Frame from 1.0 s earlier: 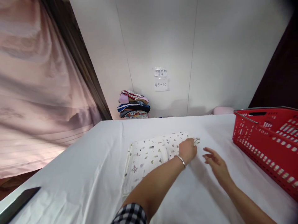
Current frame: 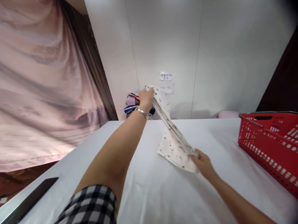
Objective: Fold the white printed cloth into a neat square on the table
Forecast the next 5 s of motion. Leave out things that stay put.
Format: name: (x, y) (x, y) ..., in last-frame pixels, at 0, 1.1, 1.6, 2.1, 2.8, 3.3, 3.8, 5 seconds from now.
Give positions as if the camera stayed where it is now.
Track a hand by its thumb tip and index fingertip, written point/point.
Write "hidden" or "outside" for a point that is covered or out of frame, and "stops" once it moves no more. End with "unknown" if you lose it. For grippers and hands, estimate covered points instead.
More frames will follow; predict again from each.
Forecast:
white printed cloth: (173, 136) (171, 149) (175, 157) (176, 157) (175, 157) (175, 155) (174, 155) (172, 156)
left hand: (154, 90)/(153, 91) (138, 152)/(135, 154) (132, 169)/(132, 169) (133, 175)/(137, 171) (140, 175)/(142, 174) (138, 157)/(137, 157) (142, 146)/(140, 148) (149, 149)/(147, 145)
right hand: (190, 156)/(189, 153) (207, 161)/(199, 158) (212, 182)/(204, 175) (187, 182)/(182, 175) (182, 180)/(177, 175) (190, 164)/(188, 156) (191, 165)/(190, 155) (198, 138)/(198, 141)

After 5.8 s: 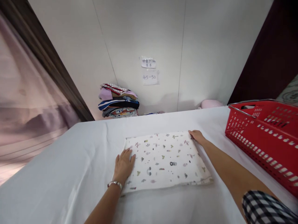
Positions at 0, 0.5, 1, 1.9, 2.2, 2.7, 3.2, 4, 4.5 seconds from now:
white printed cloth: (162, 160) (162, 160) (163, 159) (158, 161) (159, 162) (154, 158) (146, 152) (148, 156) (146, 156)
left hand: (133, 156)/(132, 150) (134, 156)/(132, 150) (133, 155)/(130, 150) (126, 128)/(124, 127) (133, 139)/(127, 135) (131, 141)/(127, 133) (126, 158)/(122, 152) (122, 186)/(122, 181) (165, 188)/(166, 177)
right hand: (189, 131)/(191, 136) (185, 132)/(186, 133) (188, 136)/(187, 136) (193, 156)/(193, 156) (191, 161)/(189, 162) (183, 168)/(182, 168) (178, 172)/(175, 164) (184, 176)/(179, 169) (182, 172)/(179, 171)

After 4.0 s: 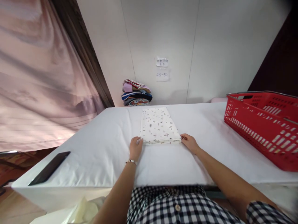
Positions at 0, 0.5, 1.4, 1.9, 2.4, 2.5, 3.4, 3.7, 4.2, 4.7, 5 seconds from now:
left hand: (142, 139)/(141, 138) (169, 143)/(170, 137) (179, 140)/(182, 137) (178, 138)/(181, 137) (178, 140)/(181, 137) (179, 141)/(181, 137) (179, 139)/(180, 140) (176, 137)/(178, 136) (176, 142)/(177, 143) (178, 139)/(178, 141) (176, 140)/(177, 141)
right hand: (183, 140)/(180, 137) (182, 138)/(179, 139) (182, 140)/(182, 142) (183, 139)/(182, 142) (182, 140)/(182, 143) stops

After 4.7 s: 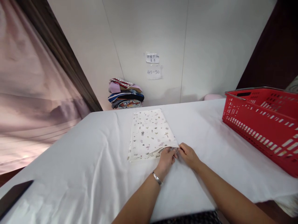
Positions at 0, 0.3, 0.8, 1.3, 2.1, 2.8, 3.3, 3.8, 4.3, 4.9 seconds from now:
left hand: (176, 150)/(177, 152) (174, 149)/(175, 151) (175, 149)/(177, 151) (172, 150)/(175, 153) (174, 153)/(177, 155) (174, 154)/(177, 155) (174, 155)/(178, 153) (168, 155)/(171, 149) (163, 153)/(166, 149) (170, 153)/(173, 153)
right hand: (179, 149)/(180, 152) (179, 150)/(179, 153) (179, 150)/(180, 153) (179, 149)/(179, 152) (178, 151)/(177, 150) (178, 152)/(177, 150) (178, 151)/(177, 151) (179, 151)/(178, 149) (181, 151)/(178, 145) (180, 149)/(176, 142)

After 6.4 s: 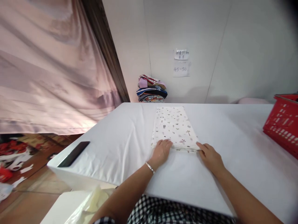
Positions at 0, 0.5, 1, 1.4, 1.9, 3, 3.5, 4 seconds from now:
left hand: (168, 149)/(173, 144) (152, 141)/(152, 145) (158, 144)/(155, 145) (152, 143)/(151, 144) (152, 143)/(150, 141) (158, 138)/(155, 141) (156, 141)/(155, 143) (155, 144)/(153, 146)

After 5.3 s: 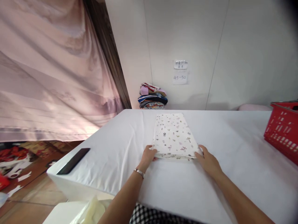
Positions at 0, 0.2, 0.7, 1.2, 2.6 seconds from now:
white printed cloth: (174, 135) (175, 140) (173, 144) (174, 144) (176, 148)
left hand: (157, 150)/(153, 147) (155, 154)/(152, 147) (154, 164)/(151, 154) (154, 165)/(151, 154) (155, 170)/(155, 157)
right hand: (197, 153)/(198, 147) (203, 158)/(201, 151) (189, 157)/(184, 147) (181, 147)/(181, 139) (177, 136)/(180, 132)

